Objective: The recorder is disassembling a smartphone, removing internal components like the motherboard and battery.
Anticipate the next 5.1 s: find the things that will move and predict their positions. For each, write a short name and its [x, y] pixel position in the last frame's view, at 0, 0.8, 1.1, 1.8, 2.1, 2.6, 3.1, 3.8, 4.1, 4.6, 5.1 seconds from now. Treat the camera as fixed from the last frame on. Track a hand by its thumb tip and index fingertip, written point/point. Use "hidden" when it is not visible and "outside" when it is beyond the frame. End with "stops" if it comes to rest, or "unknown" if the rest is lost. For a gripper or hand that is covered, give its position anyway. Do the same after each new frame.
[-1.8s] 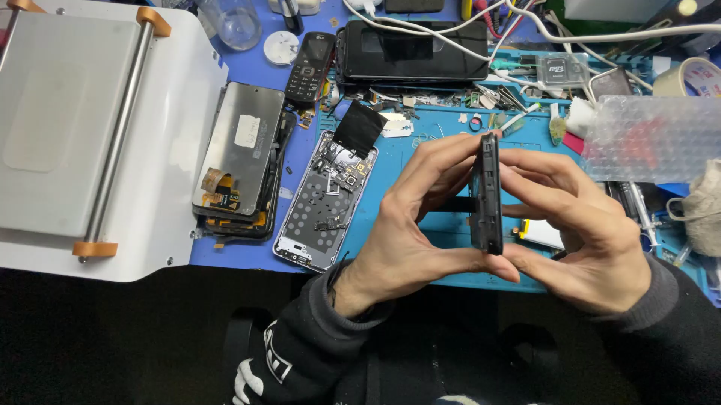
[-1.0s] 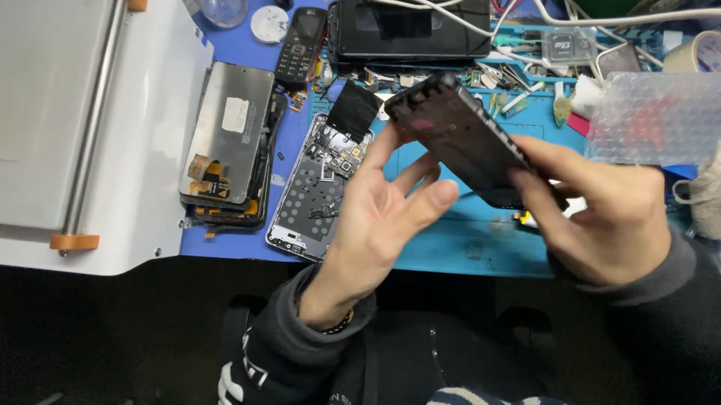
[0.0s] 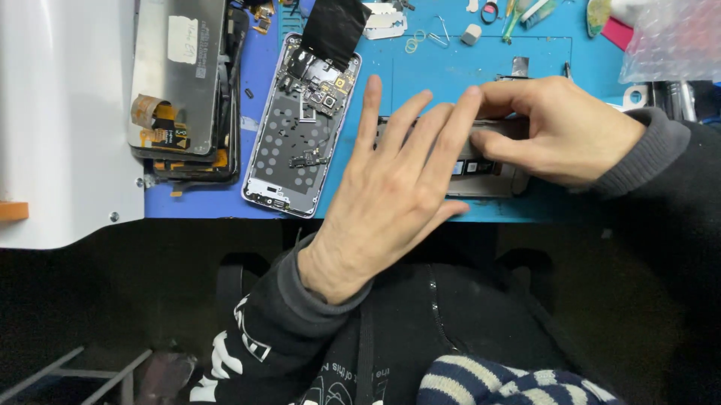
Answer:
black phone screen and frame assembly: [456, 158] [444, 166] stops
white battery with yellow edges: hidden [592, 144] [609, 143] [636, 126] [643, 123] [643, 123] [643, 123] [643, 123] [643, 123] [627, 118] [629, 122]
orange pencil-like tool: hidden [577, 92] [577, 92] [577, 92] [577, 92] [564, 136] [635, 140] outside outside hidden hidden
left hand: [461, 210]/[468, 90] [465, 202]/[472, 116] [461, 207]/[470, 120] [454, 210]/[454, 120] [457, 206]/[453, 114] [482, 220]/[503, 200] [473, 242]/[502, 223] [473, 240]/[507, 223] [471, 243]/[506, 224] [471, 242]/[500, 225] [470, 242]/[499, 225]
right hand: [479, 139]/[460, 112] [567, 192]/[561, 131] [593, 175]/[601, 120] [604, 153]/[632, 83] [612, 151]/[622, 90] [557, 168]/[589, 169] [715, 157]/outside [705, 183]/outside [709, 144]/outside [677, 137]/outside [628, 154]/[654, 88]

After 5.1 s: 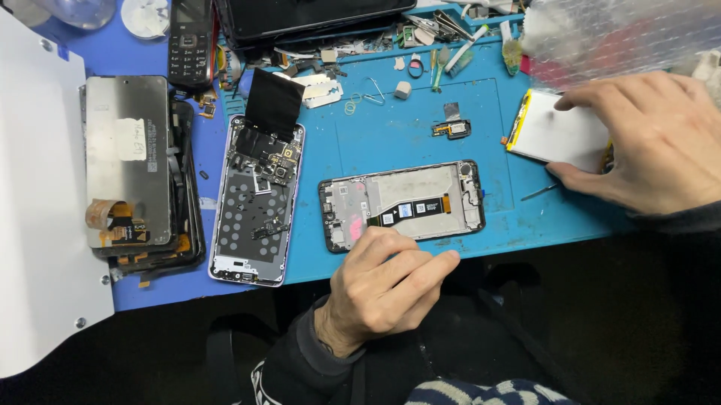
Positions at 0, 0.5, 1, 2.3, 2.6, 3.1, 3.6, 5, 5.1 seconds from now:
white battery with yellow edges: [560, 133] [540, 143] [502, 141] [496, 134] stops
left hand: [432, 270]/[450, 254] [431, 273]/[445, 255] [429, 273]/[441, 254] [267, 233]/[254, 215] [267, 232]/[251, 219] [239, 229]/[227, 218] [224, 230]/[220, 218] [248, 248]/[229, 231] [248, 247]/[230, 232]
right hand: [566, 161]/[572, 102] [519, 178]/[564, 94] [485, 156]/[519, 106] [499, 177]/[502, 154] [498, 186]/[497, 162] [504, 178]/[505, 166] [513, 181]/[512, 168] [513, 179]/[519, 165] [513, 179]/[519, 165]

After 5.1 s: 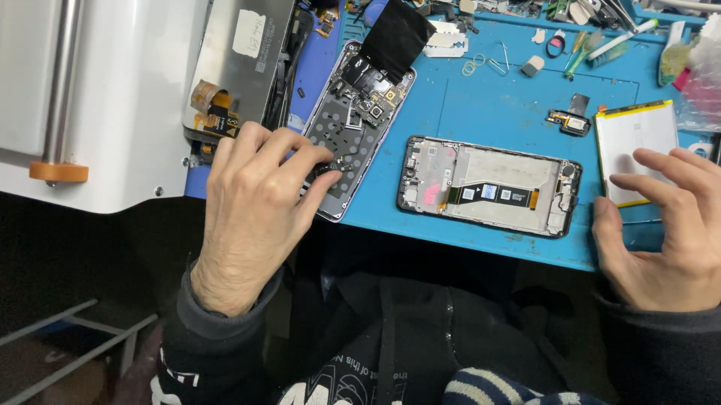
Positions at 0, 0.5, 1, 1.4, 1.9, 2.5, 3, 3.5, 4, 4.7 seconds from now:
small black circuit board: [333, 166] [330, 165] [326, 168] [316, 166] [315, 155] [325, 153] [325, 150] [395, 169] [479, 192] [618, 228]
left hand: [334, 180]/[325, 159] [332, 174]/[326, 157] [314, 159]/[311, 141] [321, 177]/[306, 159] [314, 169]/[308, 153] [320, 158]/[315, 147] [320, 154]/[312, 143] [289, 142]/[279, 136] [461, 183]/[452, 173] [546, 218]/[570, 196]
right hand: [610, 207]/[629, 193] [609, 205]/[627, 192] [536, 199]/[543, 174] [365, 182]/[357, 150] [346, 165]/[339, 145] [345, 170]/[345, 158] [347, 165]/[340, 152] [346, 182]/[335, 154] [506, 212]/[501, 180] [655, 222]/[660, 208]

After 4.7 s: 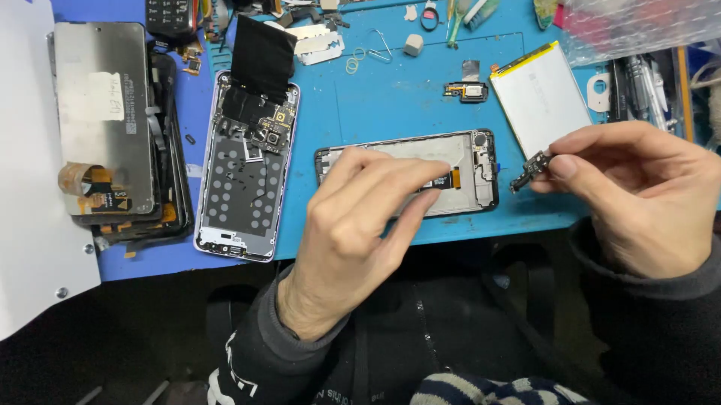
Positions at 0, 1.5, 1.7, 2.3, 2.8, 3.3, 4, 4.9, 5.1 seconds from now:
small black circuit board: [532, 170] [486, 172] [488, 172] [486, 172] [485, 172] [484, 172] [484, 175] stops
left hand: [432, 193]/[438, 166] [484, 197]/[476, 147] [491, 199]/[480, 151] [486, 195]/[478, 146] [484, 193]/[481, 146] [482, 192]/[478, 145] [482, 192]/[481, 145] [478, 228]/[479, 164] [475, 224]/[475, 166]
right hand: [561, 154]/[563, 137] [544, 162]/[551, 143] [541, 159]/[546, 143] [534, 163]/[538, 148] [534, 164]/[538, 149] [532, 163]/[536, 148] [511, 190]/[502, 168] [501, 196]/[494, 177] [503, 200]/[490, 176]

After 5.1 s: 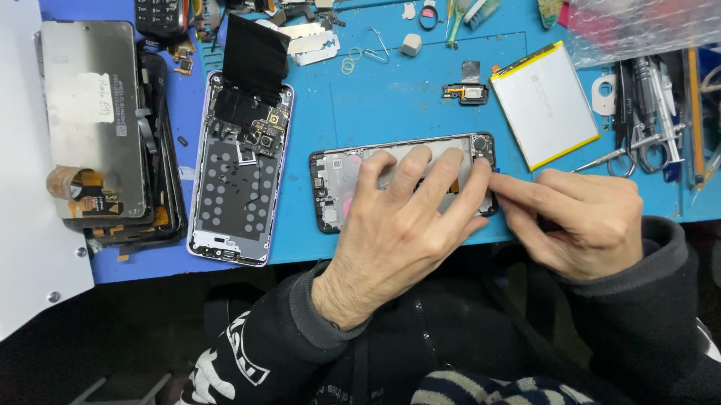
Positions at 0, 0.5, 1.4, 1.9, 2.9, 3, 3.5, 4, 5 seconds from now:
left hand: [478, 223]/[479, 164] [482, 220]/[475, 164] [481, 215]/[474, 160] [481, 217]/[475, 163] [482, 216]/[481, 170] [481, 217]/[481, 169] [483, 220]/[481, 168] [480, 220]/[479, 165] [470, 267]/[488, 182]
right hand: [506, 198]/[494, 174] [508, 192]/[491, 166] [513, 200]/[494, 169] [513, 193]/[506, 168] [523, 202]/[515, 175] [522, 193]/[516, 164] [523, 195]/[498, 155] [525, 206]/[490, 162] [517, 204]/[484, 163]

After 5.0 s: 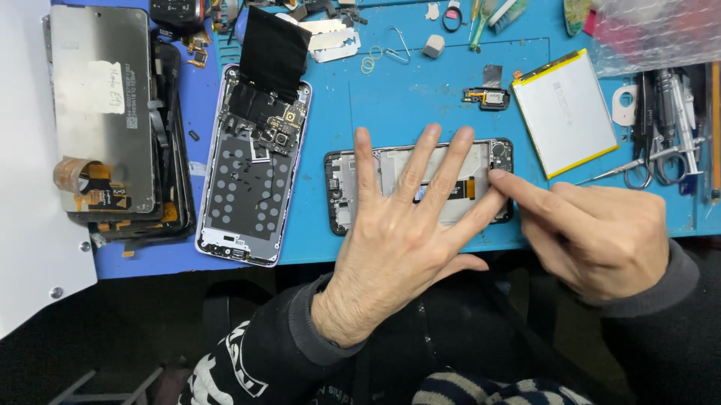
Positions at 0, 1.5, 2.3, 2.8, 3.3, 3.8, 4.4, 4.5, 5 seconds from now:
left hand: [482, 271]/[505, 187] [466, 219]/[494, 188] [465, 218]/[492, 187] [470, 223]/[487, 197] [466, 220]/[492, 189] stops
right hand: [530, 210]/[500, 167] [530, 206]/[505, 172] [520, 209]/[501, 169] [515, 218]/[493, 185] [522, 209]/[503, 169] [521, 209]/[499, 168] [536, 205]/[506, 165] [536, 203]/[504, 164] [526, 213]/[499, 170]

